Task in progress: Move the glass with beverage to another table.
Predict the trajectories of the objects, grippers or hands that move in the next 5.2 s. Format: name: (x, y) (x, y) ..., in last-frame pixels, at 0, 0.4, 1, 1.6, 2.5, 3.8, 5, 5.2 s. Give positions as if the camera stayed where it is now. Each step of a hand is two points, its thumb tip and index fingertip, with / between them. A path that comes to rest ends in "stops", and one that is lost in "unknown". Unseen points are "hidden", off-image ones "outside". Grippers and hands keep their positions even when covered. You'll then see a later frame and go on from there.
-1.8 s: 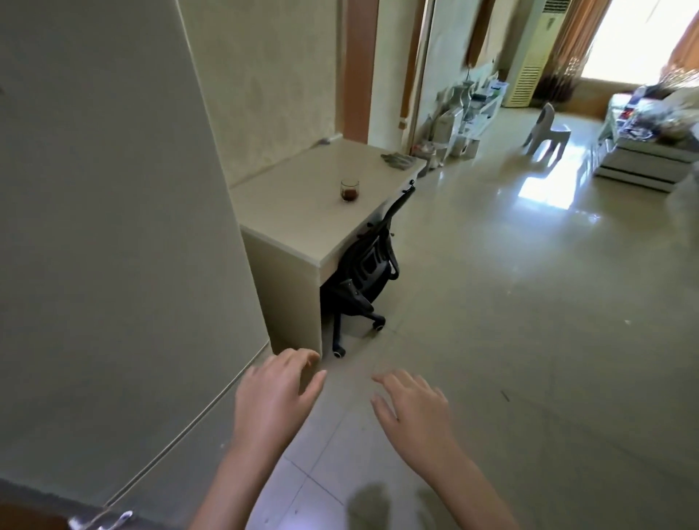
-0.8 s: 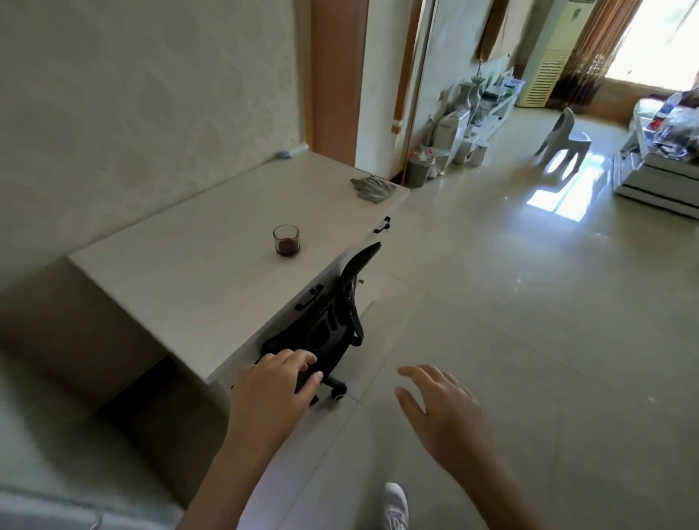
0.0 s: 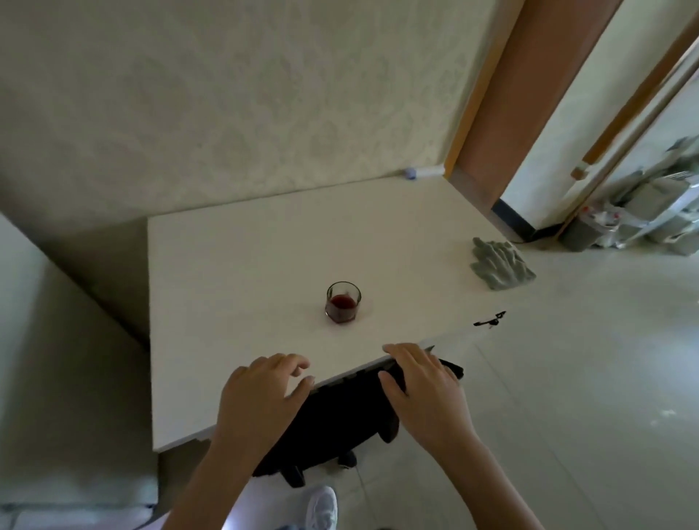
small glass of dark red drink: (343, 303) (343, 303) (340, 301) (340, 306) outside hidden hidden hidden
left hand: (310, 376)/(307, 368) (306, 347)/(300, 345) (326, 329)/(322, 336) (320, 367)/(312, 373) outside unknown
right hand: (383, 367)/(384, 342) (346, 317)/(349, 285) (338, 314)/(329, 276) (338, 317)/(327, 286) outside unknown

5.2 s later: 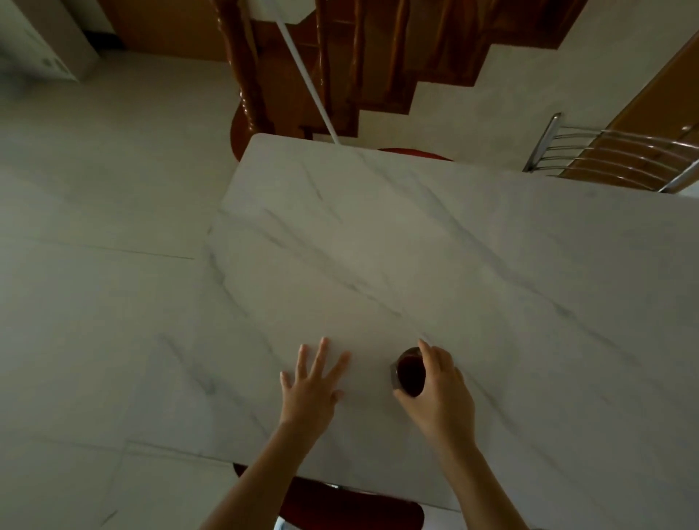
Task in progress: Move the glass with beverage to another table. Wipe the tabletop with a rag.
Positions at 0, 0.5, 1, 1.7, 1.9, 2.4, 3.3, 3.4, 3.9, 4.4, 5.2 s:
left hand: (339, 390)/(348, 349) (339, 388)/(346, 348) (325, 389)/(312, 348) outside outside unknown
right hand: (395, 387)/(422, 339) (395, 385)/(418, 334) (393, 370)/(411, 330) outside/(92, 466) outside unknown

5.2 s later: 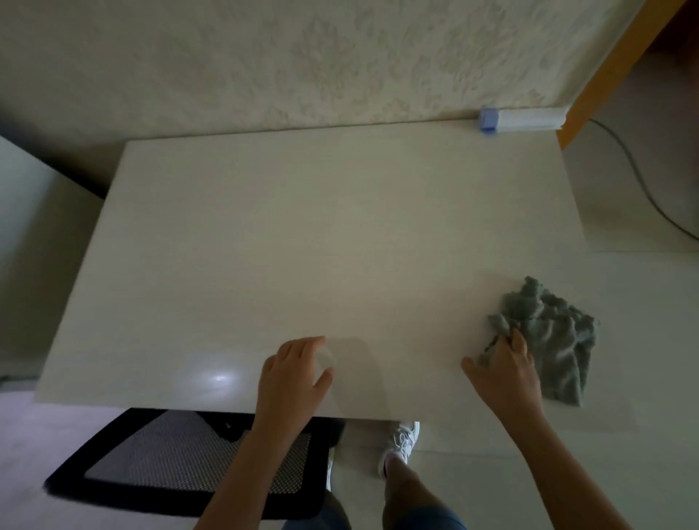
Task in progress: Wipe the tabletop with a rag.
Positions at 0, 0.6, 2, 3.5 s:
gray-green rag: (545, 339) (350, 327) (315, 343) (574, 355)
left hand: (331, 368)/(322, 338) (262, 334)/(258, 305) (266, 329)/(268, 299) (394, 316)/(392, 297)
right hand: (466, 359)/(495, 348) (311, 331)/(325, 299) (285, 346)/(299, 315) (569, 342)/(573, 329)

